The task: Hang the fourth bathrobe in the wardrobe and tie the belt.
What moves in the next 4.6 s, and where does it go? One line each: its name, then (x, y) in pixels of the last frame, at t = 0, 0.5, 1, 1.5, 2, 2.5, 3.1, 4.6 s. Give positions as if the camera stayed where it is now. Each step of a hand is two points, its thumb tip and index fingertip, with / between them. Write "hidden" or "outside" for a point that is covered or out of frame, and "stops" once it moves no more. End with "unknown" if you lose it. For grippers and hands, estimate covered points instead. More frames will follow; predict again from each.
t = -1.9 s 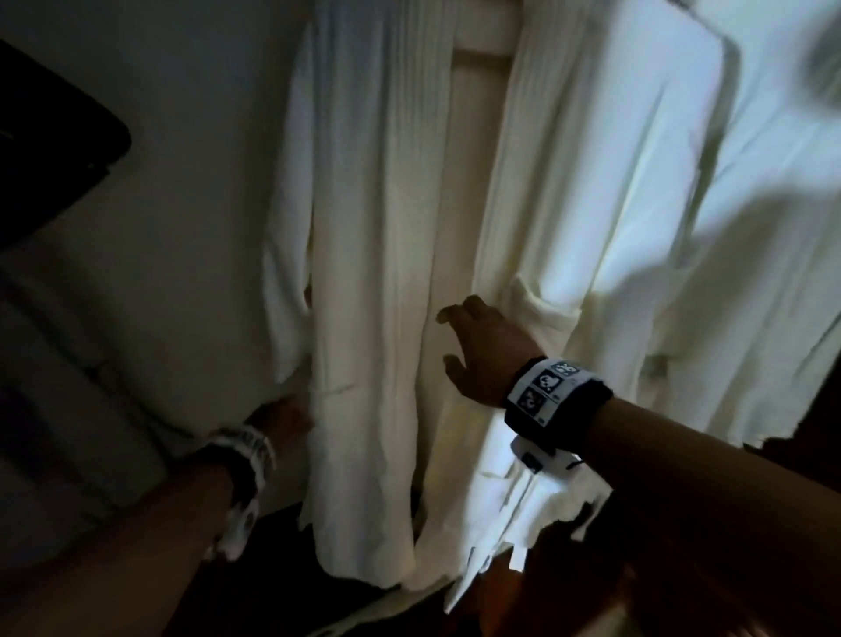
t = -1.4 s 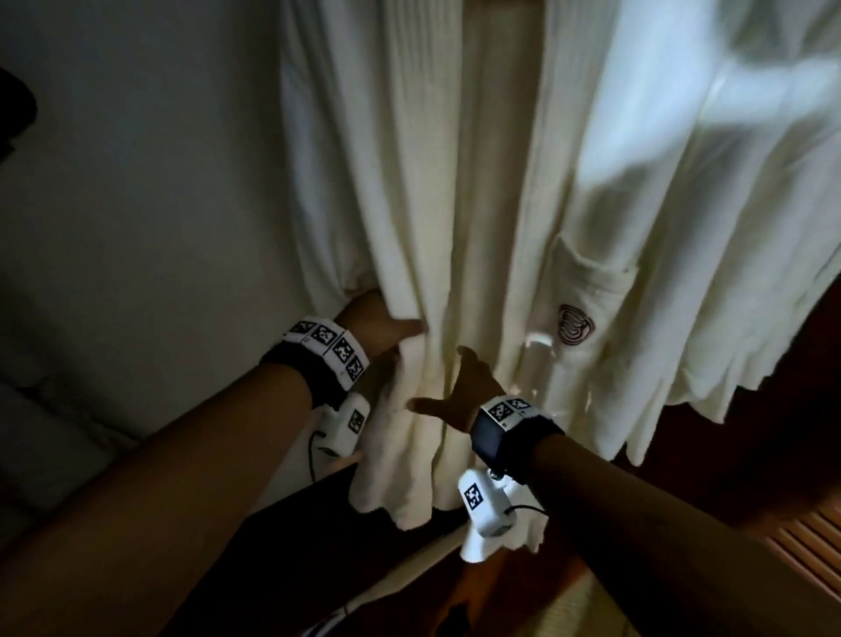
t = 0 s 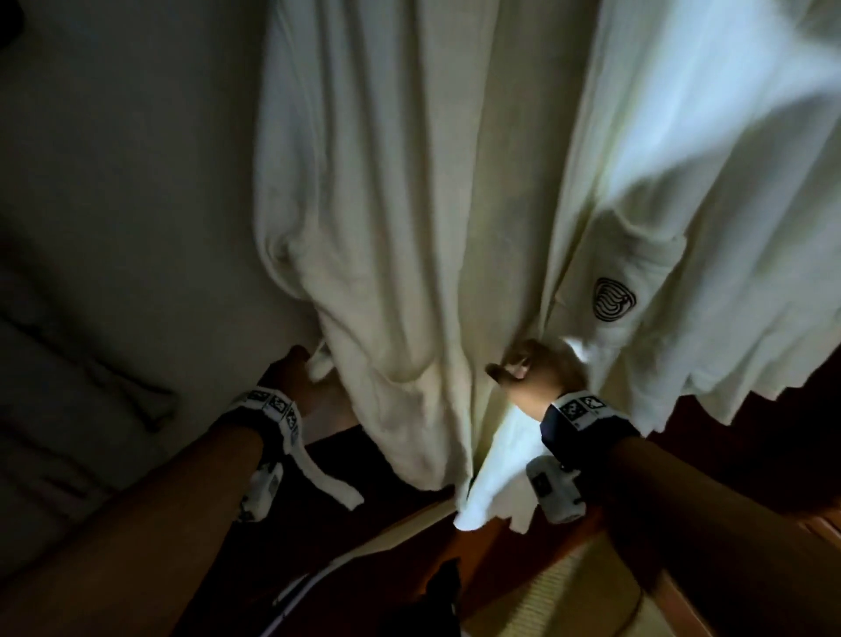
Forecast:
white bathrobe with logo: (480, 236) (475, 238) (504, 239) (512, 244) (525, 247) (502, 254) stops
white bathrobe belt: (315, 453) (311, 441) (522, 407) (519, 434) (570, 462) (624, 416) (507, 582) (482, 466)
left hand: (336, 381)/(312, 370) (316, 338)/(286, 334) (522, 357)/(487, 340) (491, 345)/(473, 352) (513, 330)/(502, 359) (472, 354)/(489, 363) (465, 523)/(486, 534) (473, 471)/(490, 469)
right hand: (486, 365)/(512, 372) (594, 364)/(600, 351) (541, 373)/(503, 366) (526, 419)/(537, 407) (548, 414)/(565, 417) (664, 398)/(614, 346) (548, 618)/(553, 600) (475, 555)/(511, 552)

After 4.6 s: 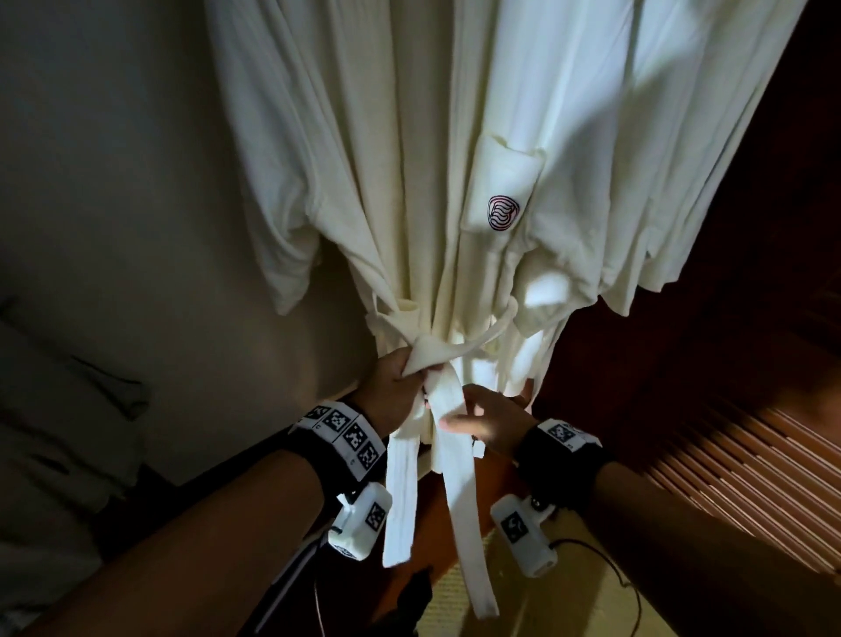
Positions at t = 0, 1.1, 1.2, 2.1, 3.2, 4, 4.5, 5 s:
white bathrobe with logo: (427, 197) (427, 197) (427, 197) (427, 197) (427, 197) (427, 197) (436, 97) (458, 107)
white bathrobe belt: (434, 361) (438, 364) (434, 371) (404, 373) (427, 319) (465, 282) hidden hidden
left hand: (427, 367)/(439, 359) (384, 402)/(382, 401) (389, 408)/(389, 407) (382, 383)/(357, 392) (244, 344)/(229, 311) (369, 99)/(362, 93) outside outside
right hand: (437, 426)/(467, 429) (581, 249)/(554, 231) (545, 184)/(519, 160) (401, 400)/(397, 376) (598, 343)/(594, 334) (547, 39)/(535, 9) outside outside

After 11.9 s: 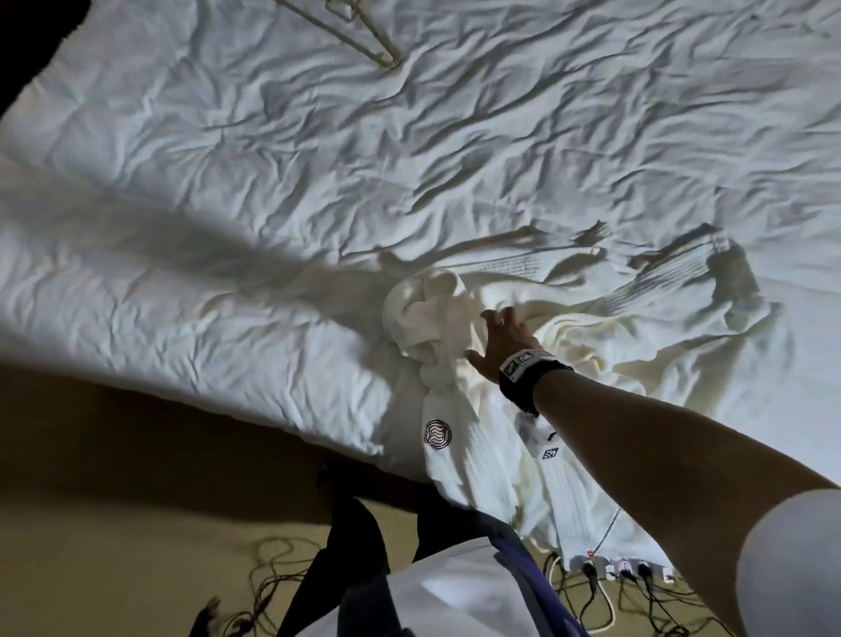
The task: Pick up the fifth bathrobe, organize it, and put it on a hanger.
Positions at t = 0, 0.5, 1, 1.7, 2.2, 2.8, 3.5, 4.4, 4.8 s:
white bathrobe with logo: (572, 341) (574, 353) (576, 365) (603, 383) (204, 563) hidden hidden hidden hidden

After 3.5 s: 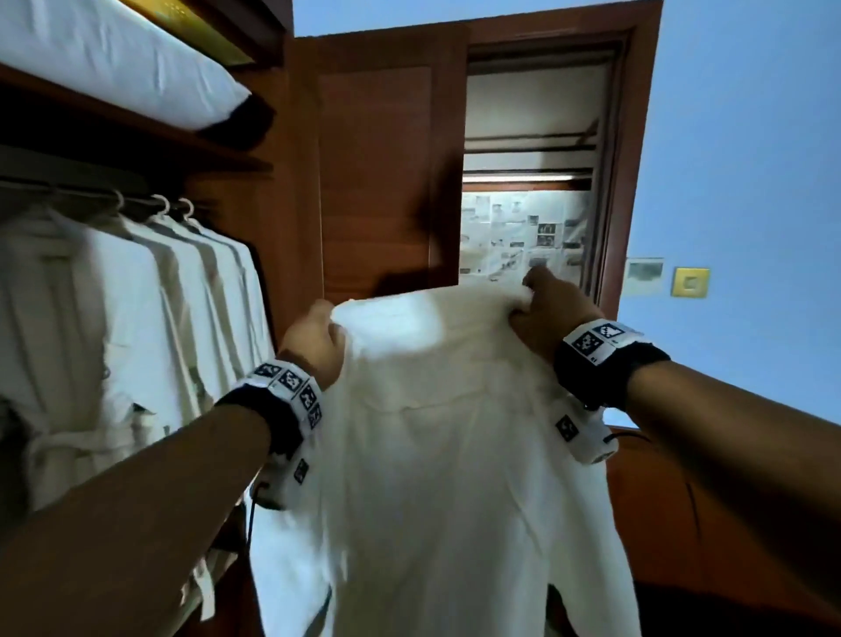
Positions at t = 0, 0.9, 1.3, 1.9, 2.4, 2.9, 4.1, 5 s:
white bathrobe with logo: (440, 460) (430, 342) (472, 372) (453, 428) (476, 562) (434, 450) (446, 510) (450, 515)
left hand: (334, 323)/(333, 311) (471, 329)/(479, 322) (488, 294)/(493, 300) (545, 312)/(549, 322) (542, 423)/(543, 434) (549, 318)/(564, 310) (542, 364)/(522, 371) (496, 499)/(516, 477)
right hand: (508, 310)/(523, 284) (492, 237)/(496, 232) (573, 322)/(583, 308) (592, 304)/(597, 331) (695, 410)/(715, 459) (543, 417)/(549, 417) (567, 521)/(574, 545) (525, 419)/(524, 434)

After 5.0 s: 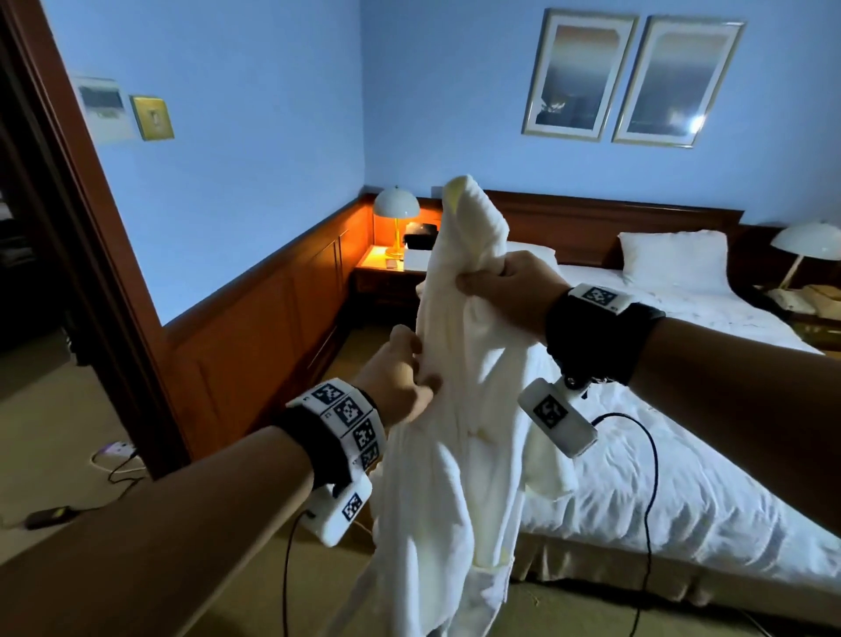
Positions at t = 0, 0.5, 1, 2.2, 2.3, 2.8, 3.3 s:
white bathrobe with logo: (460, 427) (476, 455) (490, 481) (631, 538) (647, 524) (662, 382) (583, 331)
left hand: (439, 380)/(420, 352) (438, 348)/(439, 355) (472, 371)/(458, 376) (559, 393)/(543, 393) (574, 379)/(559, 376) (603, 265)/(592, 263) (552, 267)/(547, 253)
right hand: (457, 277)/(466, 290) (516, 308)/(532, 327) (525, 364)/(554, 378) (751, 422)/(769, 434) (765, 408)/(778, 422) (745, 282)/(756, 293) (637, 264)/(639, 255)

